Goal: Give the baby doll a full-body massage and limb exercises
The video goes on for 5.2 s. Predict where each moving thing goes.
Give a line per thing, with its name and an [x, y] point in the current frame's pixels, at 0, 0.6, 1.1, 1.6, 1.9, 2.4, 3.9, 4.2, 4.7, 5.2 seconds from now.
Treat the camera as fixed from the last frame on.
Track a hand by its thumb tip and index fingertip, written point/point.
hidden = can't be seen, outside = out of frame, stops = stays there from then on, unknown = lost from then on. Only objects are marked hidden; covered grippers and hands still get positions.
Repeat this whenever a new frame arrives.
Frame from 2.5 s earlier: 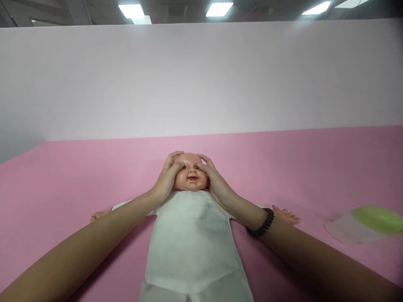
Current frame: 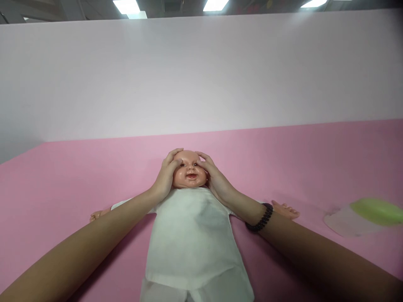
left hand: [181, 158]/[183, 150] [182, 160]/[183, 150] [184, 160]/[184, 150] [183, 160]/[183, 150] [183, 159]/[183, 150] [186, 161]/[183, 150] [181, 159]/[183, 150] [191, 179]/[182, 149] [194, 186]/[179, 149] [188, 179]/[176, 150]
right hand: [197, 160]/[195, 153] [196, 159]/[195, 152] [195, 160]/[195, 153] [196, 158]/[195, 153] [196, 158]/[195, 153] [193, 160]/[194, 152] [196, 159]/[194, 152] [191, 181]/[195, 149] [194, 188]/[194, 148] [196, 184]/[196, 148]

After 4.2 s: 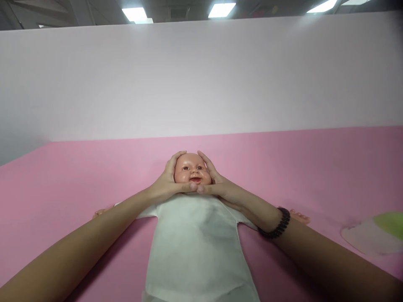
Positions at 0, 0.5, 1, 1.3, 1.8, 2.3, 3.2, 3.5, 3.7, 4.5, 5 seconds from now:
left hand: [196, 184]/[186, 152] [199, 192]/[183, 152] [193, 184]/[180, 153] [196, 190]/[180, 152] [191, 187]/[182, 152] [195, 187]/[181, 152] [193, 186]/[182, 152] [192, 185]/[182, 152] [195, 188]/[182, 152] [194, 189]/[182, 152] [190, 187]/[183, 153]

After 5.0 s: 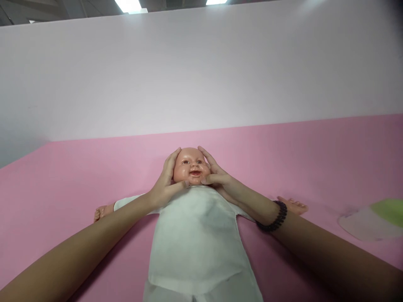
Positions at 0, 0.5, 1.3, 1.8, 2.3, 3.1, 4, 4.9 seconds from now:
left hand: [190, 181]/[181, 148] [194, 182]/[181, 147] [187, 182]/[181, 149] [185, 181]/[181, 149] [178, 164]/[179, 148] [184, 166]/[180, 148] [181, 167]/[179, 149] [171, 155]/[182, 155]
right hand: [200, 181]/[200, 147] [197, 183]/[200, 147] [204, 183]/[200, 147] [204, 181]/[199, 147] [203, 160]/[197, 146] [200, 163]/[199, 145] [203, 164]/[198, 146] [215, 157]/[204, 159]

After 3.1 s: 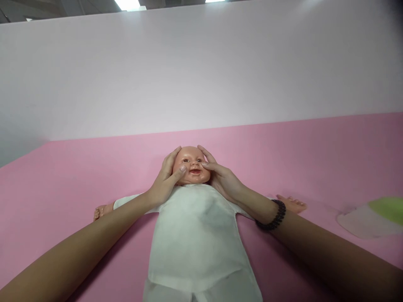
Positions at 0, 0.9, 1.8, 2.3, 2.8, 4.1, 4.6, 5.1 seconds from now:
clear bottle with green cap: [373, 217] [373, 217] [373, 217] [373, 217] [373, 217] [288, 249] [306, 296] outside
left hand: [184, 165]/[180, 147] [181, 165]/[179, 148] [171, 154]/[182, 154] [168, 150]/[184, 163] [163, 152]/[172, 163] [215, 199]/[244, 201] [216, 202]/[245, 205] [216, 199]/[243, 201]
right hand: [200, 162]/[198, 144] [202, 162]/[198, 145] [215, 155]/[204, 158] [210, 148]/[189, 162] [217, 145]/[195, 165] [268, 235]/[265, 205] [274, 254]/[270, 201] [274, 264]/[284, 196]

